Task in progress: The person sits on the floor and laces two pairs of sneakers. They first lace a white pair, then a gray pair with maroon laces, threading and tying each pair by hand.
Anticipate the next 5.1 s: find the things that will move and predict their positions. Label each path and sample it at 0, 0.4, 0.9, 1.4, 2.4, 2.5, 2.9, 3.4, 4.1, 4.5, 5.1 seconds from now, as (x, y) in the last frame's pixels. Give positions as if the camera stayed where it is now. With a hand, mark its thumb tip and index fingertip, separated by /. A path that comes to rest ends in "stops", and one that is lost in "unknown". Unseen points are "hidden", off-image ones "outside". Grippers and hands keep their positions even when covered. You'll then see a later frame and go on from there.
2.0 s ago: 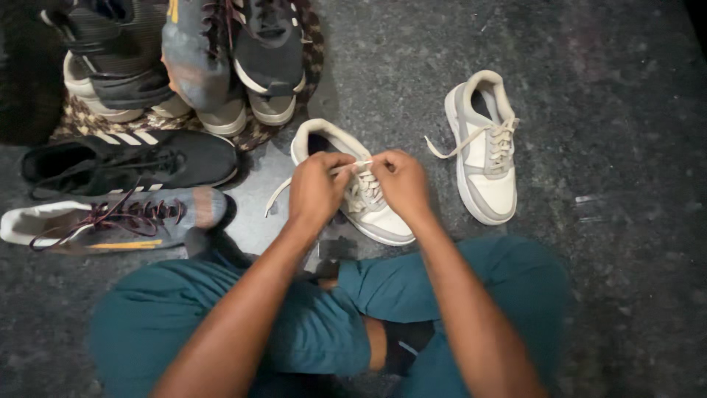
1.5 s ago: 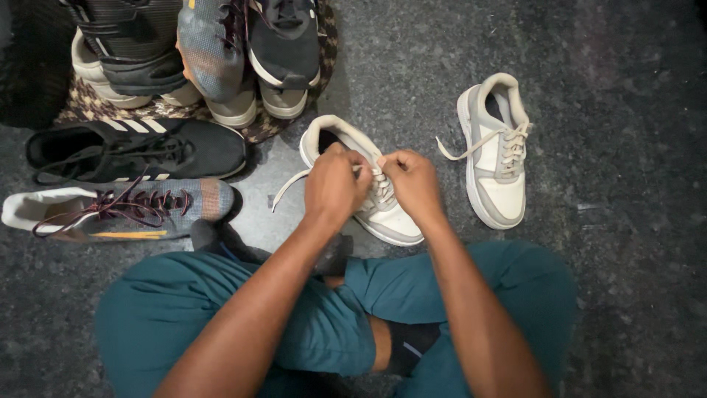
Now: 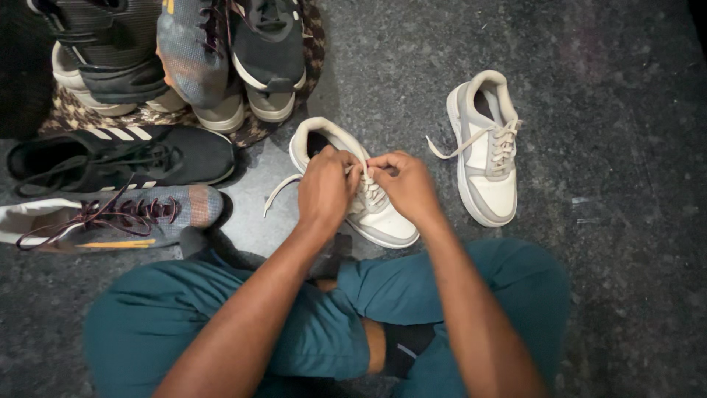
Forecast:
left hand: (361, 169)/(354, 166) (356, 169)/(353, 166) (365, 176)/(357, 167) (363, 175)/(360, 169) (336, 170)/(342, 162) (330, 184)/(334, 169) (326, 184)/(332, 171) (328, 180)/(331, 173) (333, 177)/(332, 165) (333, 177)/(331, 169) (338, 180)/(330, 175)
right hand: (372, 172)/(371, 164) (368, 171)/(365, 168) (393, 159)/(395, 157) (377, 166)/(377, 167) (542, 128)/(545, 123) (573, 133)/(577, 122) (502, 133)/(504, 125) (357, 172)/(349, 165) (349, 176)/(346, 174) (351, 173)/(344, 151) (377, 168)/(377, 132)

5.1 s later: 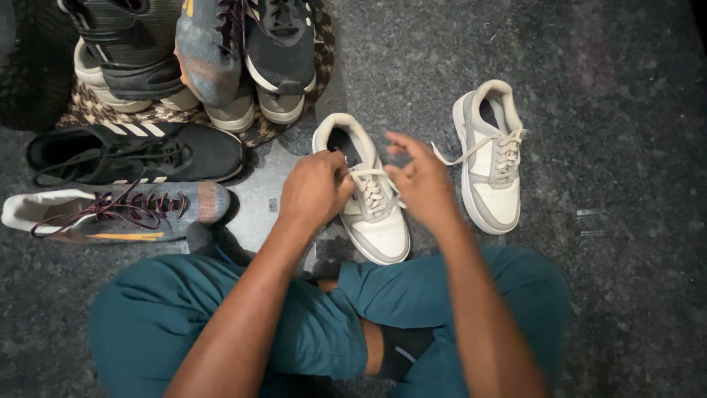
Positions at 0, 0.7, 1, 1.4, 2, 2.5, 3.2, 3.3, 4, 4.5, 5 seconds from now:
left hand: (348, 181)/(341, 176) (318, 171)/(313, 160) (138, 144)/(137, 134) (219, 185)/(222, 177) (360, 175)/(353, 176) (348, 178)/(347, 177) (355, 177)/(350, 174) (348, 173)/(345, 176) (354, 174)/(353, 186) (350, 182)/(346, 178) (354, 176)/(347, 175)
right hand: (388, 170)/(388, 135) (387, 167)/(371, 162) (388, 169)/(372, 164) (385, 169)/(369, 159) (370, 173)/(370, 165) (377, 180)/(373, 161) (371, 168)/(372, 167) (372, 168)/(371, 168) (366, 173)/(371, 167) (368, 175)/(370, 168) (380, 163)/(377, 153)

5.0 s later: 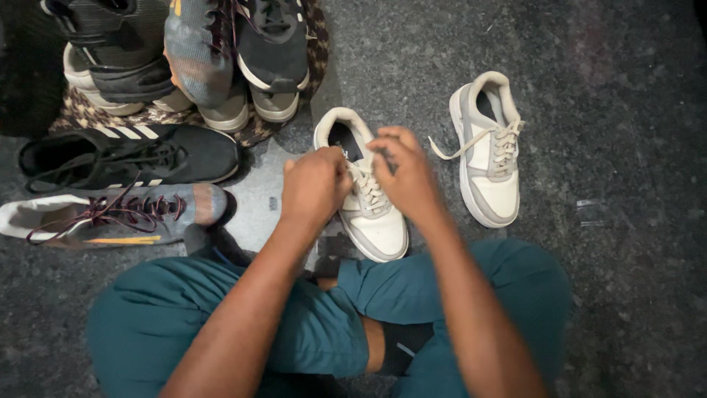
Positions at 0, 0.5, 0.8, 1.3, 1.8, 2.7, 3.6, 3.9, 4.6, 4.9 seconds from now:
left hand: (348, 174)/(341, 173) (349, 174)/(344, 177) (312, 165)/(317, 158) (338, 188)/(350, 174) (338, 192)/(353, 180) (311, 143)/(331, 133) (362, 167)/(358, 163) (358, 166)/(359, 161) (357, 169)/(356, 168) (357, 173)/(356, 171)
right hand: (374, 160)/(370, 149) (362, 172)/(363, 163) (385, 154)/(381, 137) (370, 162)/(379, 149) (369, 161)/(379, 149) (364, 163)/(378, 149) (368, 164)/(376, 164) (369, 163)/(375, 166) (372, 168)/(372, 169) (368, 175)/(369, 169)

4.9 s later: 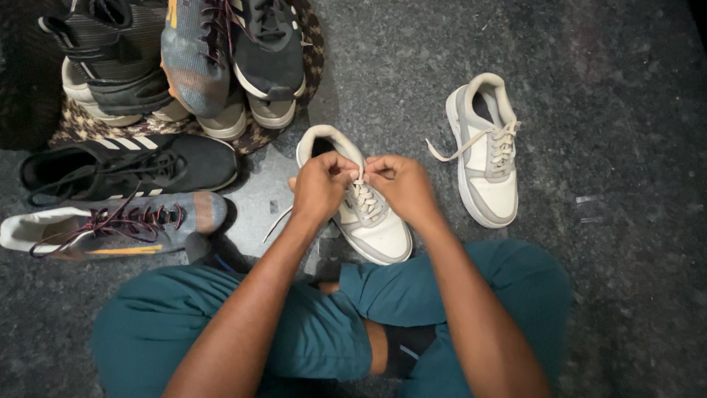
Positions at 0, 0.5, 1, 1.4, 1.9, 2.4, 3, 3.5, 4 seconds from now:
white and gray sneaker: (356, 197) (353, 197) (353, 196) (355, 197) (354, 198) (337, 207) (339, 191) stops
left hand: (354, 174)/(353, 173) (352, 173)/(348, 164) (361, 186)/(356, 157) (349, 163)/(344, 177) (334, 168)/(340, 160) (327, 196)/(321, 190) (343, 185)/(337, 168) (334, 163)/(325, 149) (337, 161)/(328, 149)
right hand: (365, 176)/(366, 170) (364, 177)/(366, 171) (390, 154)/(387, 152) (492, 127)/(487, 138) (385, 181)/(399, 153) (331, 246)/(345, 170) (341, 216)/(365, 153) (340, 220)/(364, 153) (334, 216)/(371, 172)

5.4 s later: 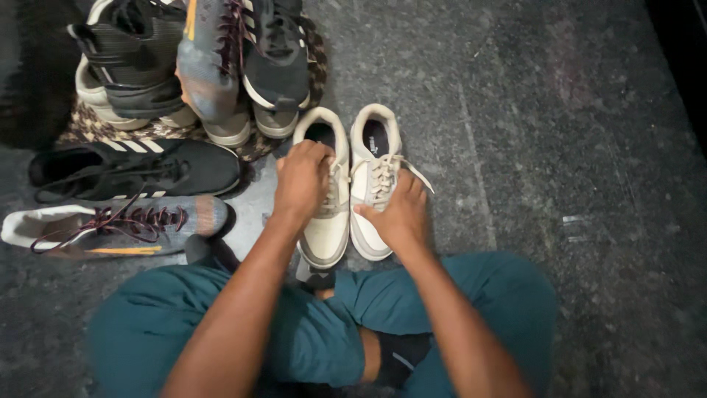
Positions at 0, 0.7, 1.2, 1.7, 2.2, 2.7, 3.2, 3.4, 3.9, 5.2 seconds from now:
left hand: (326, 163)/(331, 156) (351, 164)/(355, 162) (387, 150)/(378, 157) (409, 184)/(401, 186) (391, 172)/(387, 167) (388, 160)/(377, 160) (393, 169)/(386, 172) (390, 166)/(379, 171) (367, 175)/(367, 173) (383, 161)/(390, 166)
right hand: (358, 211)/(398, 172) (431, 176)/(431, 174) (426, 153)/(422, 151) (405, 185)/(394, 167) (419, 231)/(399, 231) (383, 198)/(388, 195) (394, 167)/(390, 154) (383, 183)/(387, 168) (412, 177)/(411, 172) (410, 166)/(400, 167)

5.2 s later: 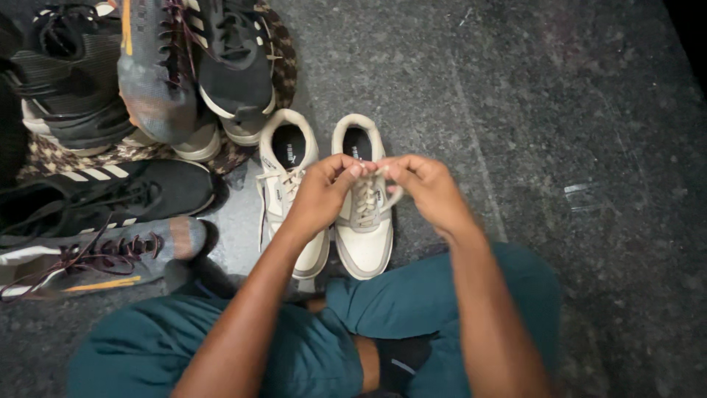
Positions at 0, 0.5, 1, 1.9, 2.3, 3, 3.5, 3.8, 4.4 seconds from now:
white and gray sneaker: (294, 195) (294, 195) (294, 195) (294, 195) (294, 195) (294, 195) (294, 195) (294, 195) (333, 196)
white and gray sneaker: (362, 197) (360, 198) (360, 199) (360, 200) (358, 200) (353, 200) (424, 153) (459, 126) (459, 126)
left hand: (360, 166)/(369, 170) (359, 169)/(365, 160) (365, 176)/(365, 176) (358, 176)/(348, 177) (357, 171)/(348, 176) (335, 147)/(324, 140) (274, 123)/(275, 125) (291, 182)/(273, 158) (282, 174)/(281, 172)
right hand: (391, 168)/(381, 170) (373, 171)/(369, 157) (374, 181)/(367, 170) (367, 183)/(368, 165) (357, 189)/(368, 172) (387, 191)/(375, 155) (455, 161)/(471, 154) (334, 192)/(342, 166) (379, 166)/(380, 160)

